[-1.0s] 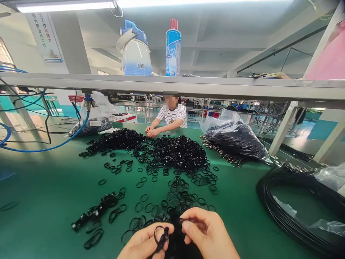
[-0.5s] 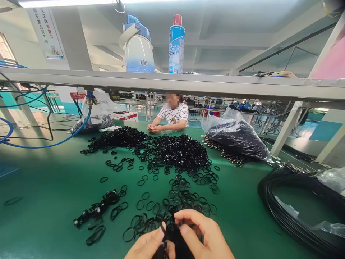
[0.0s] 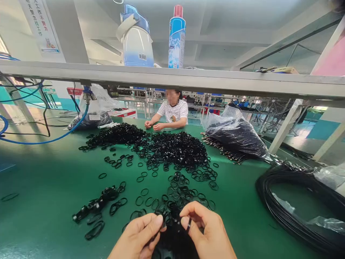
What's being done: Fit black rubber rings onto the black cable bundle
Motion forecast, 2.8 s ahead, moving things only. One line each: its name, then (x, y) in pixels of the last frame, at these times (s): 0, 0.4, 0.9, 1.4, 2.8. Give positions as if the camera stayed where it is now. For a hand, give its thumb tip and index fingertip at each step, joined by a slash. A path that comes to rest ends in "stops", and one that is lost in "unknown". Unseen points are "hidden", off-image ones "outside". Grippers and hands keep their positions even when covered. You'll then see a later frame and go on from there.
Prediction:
black rubber ring: (160, 220) (157, 224) (160, 238) (162, 234) (161, 230)
black rubber ring: (189, 224) (188, 232) (184, 235) (188, 229) (181, 225)
left hand: (166, 214)/(163, 234) (166, 215)/(165, 229) (176, 230)/(172, 240) (171, 227)/(169, 238) (169, 225)/(167, 244)
right hand: (185, 219)/(181, 224) (196, 237)/(179, 230) (178, 229)/(175, 230) (189, 224)/(185, 227) (177, 226)/(176, 229)

